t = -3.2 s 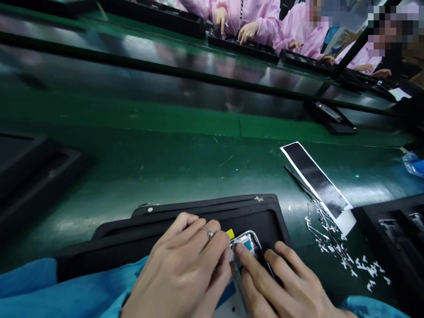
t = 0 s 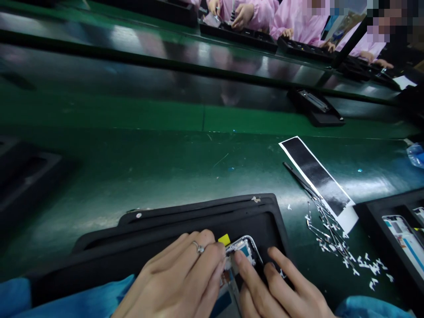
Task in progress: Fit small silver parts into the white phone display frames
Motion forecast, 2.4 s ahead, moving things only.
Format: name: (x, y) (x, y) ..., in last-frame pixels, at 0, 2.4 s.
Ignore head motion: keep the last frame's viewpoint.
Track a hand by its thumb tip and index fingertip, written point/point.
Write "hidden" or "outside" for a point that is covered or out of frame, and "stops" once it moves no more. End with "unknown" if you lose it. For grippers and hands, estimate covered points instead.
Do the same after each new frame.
left hand: (210, 258)/(227, 261) (187, 267)/(216, 261)
right hand: (255, 300)/(243, 285) (248, 289)/(233, 281)

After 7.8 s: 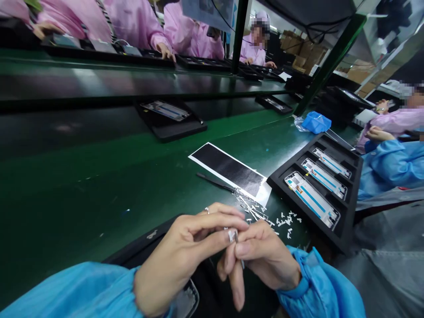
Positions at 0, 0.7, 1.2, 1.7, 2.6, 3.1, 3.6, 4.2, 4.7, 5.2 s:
small silver part: (235, 240) (222, 268) (224, 274) (117, 272) (137, 288) (126, 278) hidden hidden hidden hidden
left hand: (234, 228)/(248, 232) (207, 274)/(215, 296) (224, 272)/(229, 301) (102, 280)/(100, 281) (126, 297)/outside (105, 302)/outside (119, 292)/(138, 290) (94, 301)/(137, 290) (98, 296)/(142, 288) (84, 312)/(141, 277)
right hand: (233, 244)/(221, 275) (224, 260)/(226, 273) (223, 263)/(226, 274) (282, 226)/(288, 233) (143, 277)/(151, 298) (157, 276)/(144, 286) (165, 300)/(152, 296) (155, 315)/(150, 309) (160, 312)/(147, 300) (151, 312)/(143, 300)

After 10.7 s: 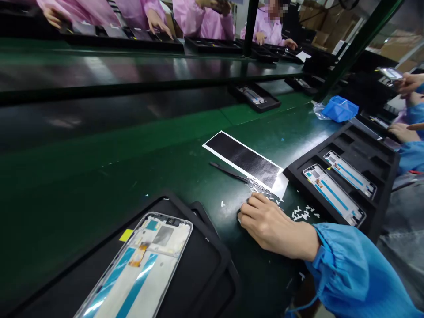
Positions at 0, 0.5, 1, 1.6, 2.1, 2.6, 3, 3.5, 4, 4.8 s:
small silver part: hidden hidden hidden hidden hidden hidden (271, 221) (284, 229) (272, 234) (278, 252)
right hand: (244, 224)/(248, 230) (239, 233)/(239, 235) (261, 210)/(257, 217) (274, 224)/(275, 238) (280, 223)/(276, 230) (269, 225)/(267, 236) (270, 224)/(268, 232) (285, 235)/(286, 241) (281, 231)/(279, 242) (284, 245)/(283, 262)

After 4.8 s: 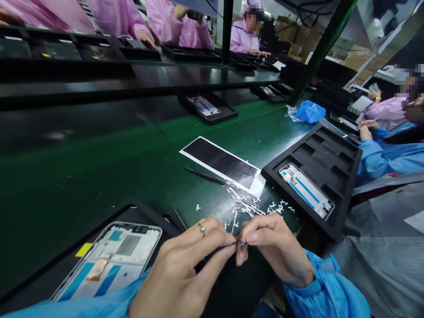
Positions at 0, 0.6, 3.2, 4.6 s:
small silver part: (240, 243) (231, 245) hidden hidden
left hand: (231, 247)/(241, 265) (235, 232)/(231, 245) outside (47, 303)/(95, 312)
right hand: (245, 235)/(245, 251) (270, 228)/(259, 230) outside outside

